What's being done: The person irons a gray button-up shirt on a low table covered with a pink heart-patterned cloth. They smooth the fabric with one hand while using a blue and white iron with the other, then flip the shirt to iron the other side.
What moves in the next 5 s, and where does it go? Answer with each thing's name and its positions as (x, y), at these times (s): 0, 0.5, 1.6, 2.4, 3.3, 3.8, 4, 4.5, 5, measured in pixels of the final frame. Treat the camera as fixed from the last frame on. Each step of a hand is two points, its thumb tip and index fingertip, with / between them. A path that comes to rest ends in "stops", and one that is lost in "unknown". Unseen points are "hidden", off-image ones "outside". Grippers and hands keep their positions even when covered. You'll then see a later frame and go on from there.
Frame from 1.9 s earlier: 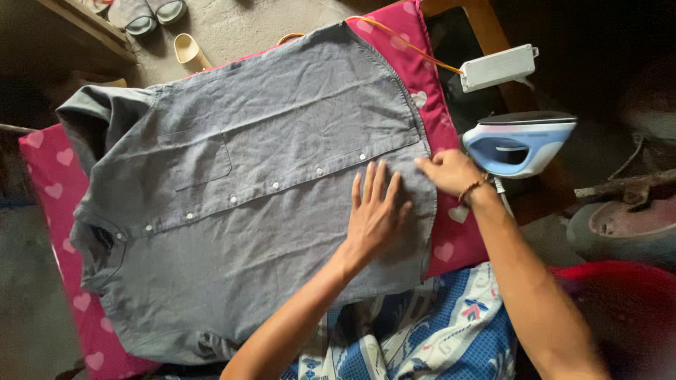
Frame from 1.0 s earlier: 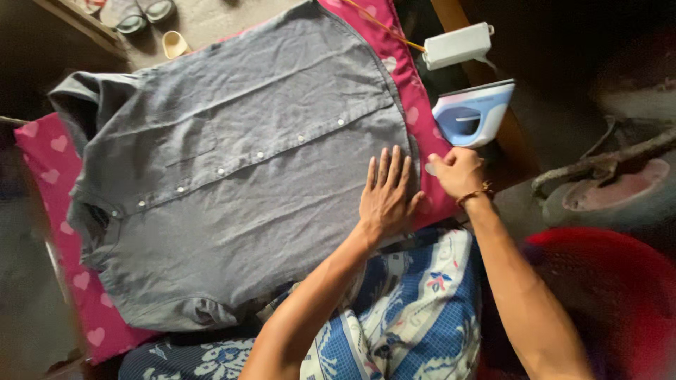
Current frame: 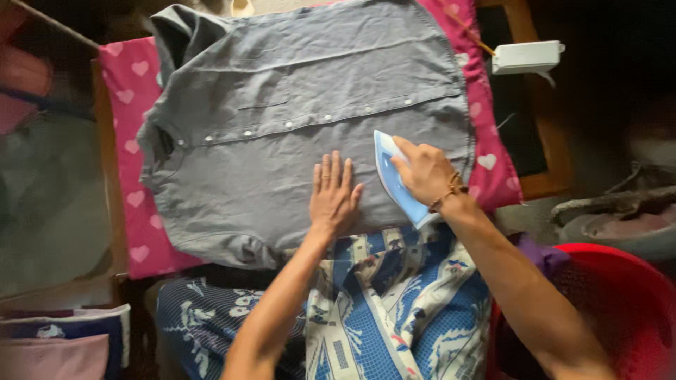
blue and white iron: (402, 179) (376, 167) (319, 181) (362, 153) (353, 167) (399, 159) (420, 136) (397, 139) (388, 135)
left hand: (361, 185)/(347, 158) (303, 167)/(282, 144) (286, 169)/(268, 142) (283, 166)/(265, 141) (317, 151)/(300, 124) (315, 154)/(299, 126) (347, 150)/(332, 119) (360, 148)/(346, 118) (353, 136)/(348, 112)
right hand: (392, 158)/(395, 136) (361, 144)/(363, 130) (300, 162)/(302, 143) (351, 131)/(356, 113) (341, 149)/(343, 129) (389, 140)/(393, 122) (410, 112)/(416, 92) (383, 112)/(388, 93) (376, 116)/(384, 99)

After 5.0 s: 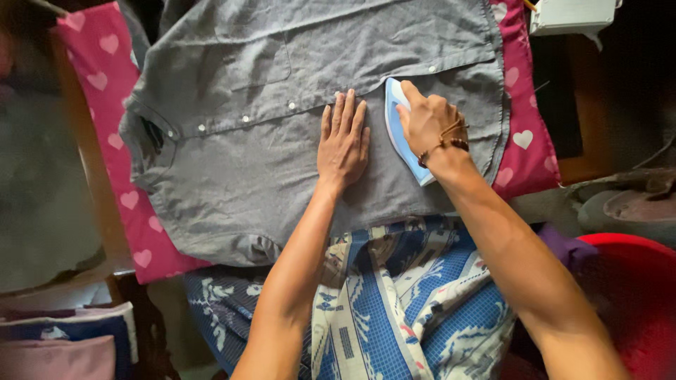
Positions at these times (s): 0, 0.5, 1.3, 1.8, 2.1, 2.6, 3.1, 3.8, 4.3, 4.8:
blue and white iron: (409, 132) (482, 122) (459, 153) (488, 144) (488, 178) (407, 209) (373, 212) (338, 173) (303, 184) (296, 187)
left hand: (366, 130)/(360, 102) (373, 134)/(361, 103) (410, 142)/(396, 106) (410, 142)/(397, 106) (392, 163)/(380, 129) (340, 194)/(320, 163) (307, 189)/(277, 161) (283, 174)/(248, 146) (267, 180)/(233, 154) (254, 188)/(225, 163)
right hand: (396, 109)/(405, 88) (476, 91)/(489, 67) (451, 131)/(457, 105) (482, 115)/(493, 92) (483, 156)/(492, 131) (400, 202)/(395, 178) (358, 205)/(353, 181) (319, 155)/(324, 138) (284, 168)/(283, 149) (276, 174)/(272, 151)

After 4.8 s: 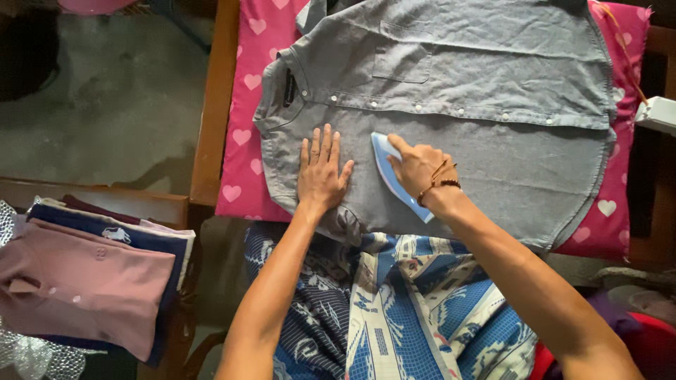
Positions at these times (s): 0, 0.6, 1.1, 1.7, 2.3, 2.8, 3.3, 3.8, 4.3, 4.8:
blue and white iron: (401, 175) (403, 169) (455, 176) (446, 161) (421, 150) (401, 153) (481, 168) (484, 157) (544, 170) (554, 181)
left hand: (352, 164)/(335, 133) (350, 164)/(335, 136) (362, 158)/(339, 128) (395, 154)/(379, 121) (366, 158)/(354, 126) (360, 158)/(349, 127) (392, 158)/(380, 127) (440, 157)/(431, 122) (436, 161)/(427, 128) (499, 173)/(497, 137)
right hand: (391, 158)/(392, 138) (395, 153)/(394, 132) (450, 156)/(458, 139) (441, 139)/(449, 125) (413, 128)/(417, 109) (392, 133)/(395, 114) (477, 146)/(489, 132) (479, 136)/(488, 118) (545, 145)/(558, 131) (558, 160)/(568, 147)

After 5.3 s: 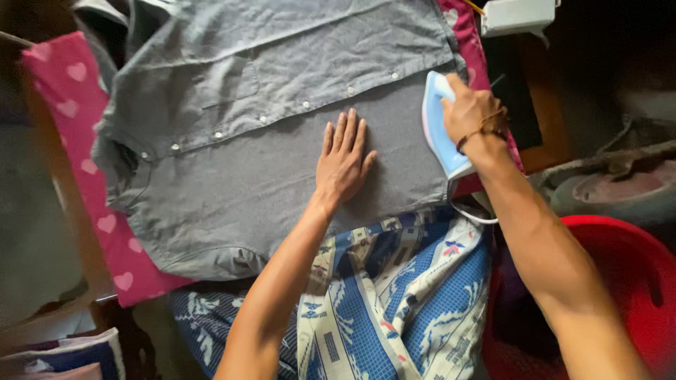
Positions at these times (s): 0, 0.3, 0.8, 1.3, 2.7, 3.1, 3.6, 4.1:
blue and white iron: (448, 126) (441, 143) (425, 177) (315, 174) (178, 208) (160, 221) (151, 228) (157, 226)
gray button-up shirt: (285, 116) (285, 116) (285, 116) (285, 116) (265, 106) (268, 106) (257, 108) (256, 110)
left hand: (375, 153)/(362, 120) (352, 181)/(340, 149) (315, 220)/(300, 189) (273, 235)/(245, 204) (122, 196)/(121, 200) (128, 187)/(129, 190) (126, 192)/(125, 188) (121, 190)/(122, 186)
right hand: (442, 103)/(449, 81) (430, 116)/(433, 93) (410, 155)/(412, 127) (297, 157)/(297, 135) (156, 207)/(139, 189) (141, 225)/(124, 208) (131, 233)/(114, 218) (143, 233)/(124, 219)

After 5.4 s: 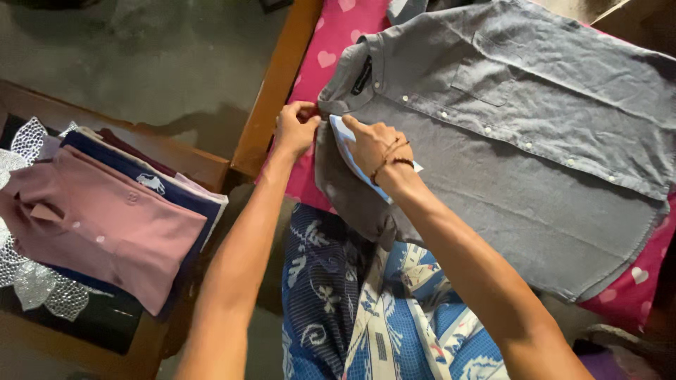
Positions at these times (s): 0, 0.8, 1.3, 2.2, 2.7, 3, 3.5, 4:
blue and white iron: (362, 156) (382, 202) (363, 193) (359, 165) (409, 156) (408, 158) (469, 203) (491, 254)
left hand: (319, 116)/(313, 110) (324, 183)/(315, 180) (330, 180)/(323, 179) (329, 188)/(317, 186) (357, 154)/(345, 113) (359, 148)/(344, 110) (396, 158)/(365, 115) (457, 191)/(454, 157)
right hand: (345, 142)/(345, 118) (365, 200)/(358, 174) (351, 192)/(341, 165) (345, 149)/(347, 126) (399, 135)/(406, 111) (401, 139)/(405, 119) (468, 184)/(475, 166) (488, 243)/(495, 220)

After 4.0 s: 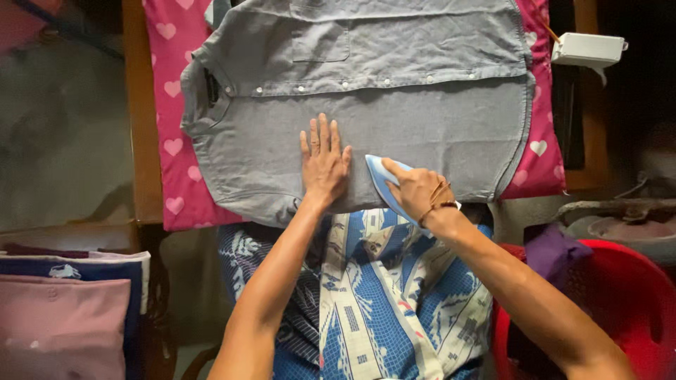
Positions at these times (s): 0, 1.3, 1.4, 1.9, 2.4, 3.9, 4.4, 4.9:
blue and white iron: (396, 189) (483, 177) (498, 170) (456, 136) (508, 135) (606, 113) (620, 113) (620, 113)
gray button-up shirt: (364, 89) (364, 89) (364, 89) (364, 89) (364, 89) (364, 89) (378, 94) (385, 105)
left hand: (350, 149)/(332, 121) (404, 176)/(386, 140) (403, 174)/(386, 140) (405, 169)/(387, 138) (437, 146)/(425, 110) (500, 190)/(509, 141) (365, 219)/(376, 179) (343, 182)/(338, 180)
right hand: (388, 181)/(386, 158) (477, 156)/(485, 138) (490, 147)/(498, 128) (441, 112)/(450, 99) (502, 115)/(512, 101) (578, 128)/(617, 132) (410, 213)/(416, 165) (436, 173)/(423, 163)

